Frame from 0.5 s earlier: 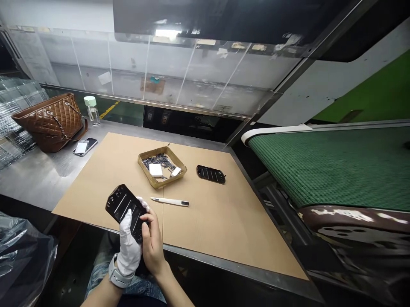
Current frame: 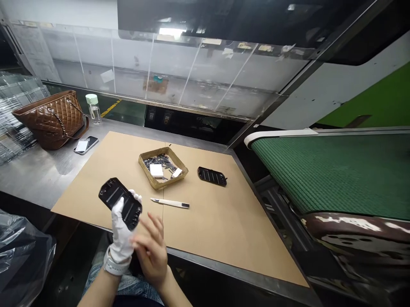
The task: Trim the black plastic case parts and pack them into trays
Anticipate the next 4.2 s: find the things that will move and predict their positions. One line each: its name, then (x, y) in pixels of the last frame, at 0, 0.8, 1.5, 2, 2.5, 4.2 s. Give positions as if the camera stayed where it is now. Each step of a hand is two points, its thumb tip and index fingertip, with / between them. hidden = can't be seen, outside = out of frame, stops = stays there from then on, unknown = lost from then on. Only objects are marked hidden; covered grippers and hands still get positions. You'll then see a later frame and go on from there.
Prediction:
black ribbed plastic case part: (120, 203) (124, 216) (132, 229) (133, 231) hidden (135, 226)
white craft knife: (170, 203) (163, 212) (146, 225) (147, 226) hidden (159, 222)
left hand: (119, 201)/(126, 192) (109, 205)/(128, 197) (113, 228)/(133, 216) (117, 228)/(136, 219) unknown
right hand: (141, 238)/(133, 236) (160, 213)/(155, 201) (138, 225)/(133, 206) (139, 226)/(133, 206) (144, 226)/(138, 201) (145, 209)/(144, 221)

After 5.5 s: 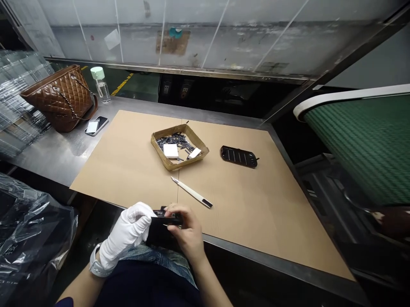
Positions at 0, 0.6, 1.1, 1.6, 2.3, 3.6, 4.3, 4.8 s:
black ribbed plastic case part: (164, 223) (179, 225) (177, 233) (171, 231) (182, 223) (164, 217) (163, 212) (174, 208)
left hand: (151, 213)/(152, 220) (171, 240)/(165, 244) (170, 232)/(165, 246) (172, 225)/(170, 229) (177, 240)/(185, 219) (157, 221)/(166, 215) (159, 200)/(168, 197) (162, 202)/(174, 194)
right hand: (167, 222)/(167, 216) (198, 202)/(186, 220) (189, 207)/(183, 223) (176, 210)/(175, 225) (190, 192)/(182, 212) (181, 196)/(176, 191) (217, 213)/(208, 211) (218, 220)/(216, 217)

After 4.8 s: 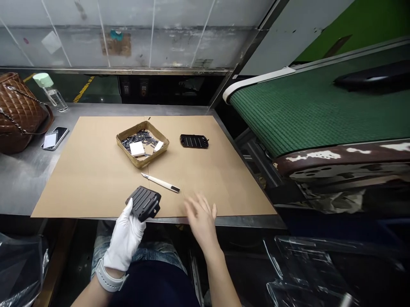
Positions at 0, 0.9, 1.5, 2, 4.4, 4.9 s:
black ribbed plastic case part: (143, 203) hidden outside outside hidden hidden
black ribbed plastic case part: (194, 142) (194, 142) (194, 142) (194, 142) (131, 203) (117, 203)
left hand: (132, 201)/(142, 190) (161, 204)/(153, 193) (157, 206)/(153, 198) (158, 207)/(155, 200) unknown

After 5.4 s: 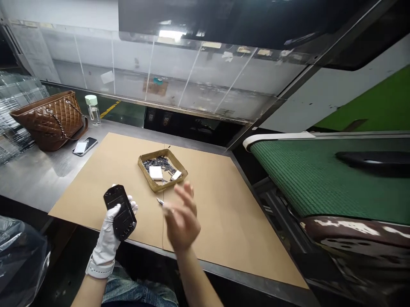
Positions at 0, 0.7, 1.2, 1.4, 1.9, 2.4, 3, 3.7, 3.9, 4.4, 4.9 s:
black ribbed plastic case part: (120, 211) (130, 230) (132, 237) (132, 238) (132, 237) (134, 237) (133, 239) (134, 238) (134, 235) (127, 231) (151, 234)
white craft knife: (172, 211) (161, 219) (142, 231) (142, 231) (143, 231) (149, 228) (141, 233) (149, 227) (151, 225) (173, 210) (173, 207)
left hand: (121, 202)/(127, 194) (109, 210)/(121, 195) (111, 222)/(120, 203) (111, 223)/(121, 205) (112, 223)/(126, 207) (113, 222)/(124, 204) (109, 227)/(126, 212) (116, 228)/(132, 210) (125, 229)/(129, 205) (109, 204)/(124, 197) (141, 231)/(140, 232)
right hand: (163, 196)/(159, 195) (156, 216)/(151, 201) (136, 228)/(129, 210) (136, 228)/(130, 210) (138, 228)/(130, 209) (142, 226)/(135, 208) (136, 226)/(129, 208) (140, 223)/(131, 211) (137, 218)/(133, 222) (155, 206)/(159, 194) (148, 238)/(162, 240)

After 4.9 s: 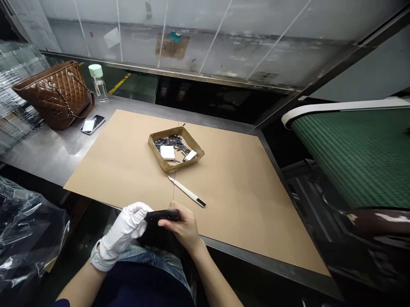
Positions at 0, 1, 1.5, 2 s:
black ribbed plastic case part: (161, 217) (154, 238) (156, 228) (153, 216)
left hand: (150, 213)/(150, 214) (157, 232)/(161, 230) (152, 236)/(160, 231) (143, 212)/(162, 214)
right hand: (158, 221)/(172, 223) (145, 258)/(160, 243) (155, 241)/(165, 223) (148, 159)/(142, 157)

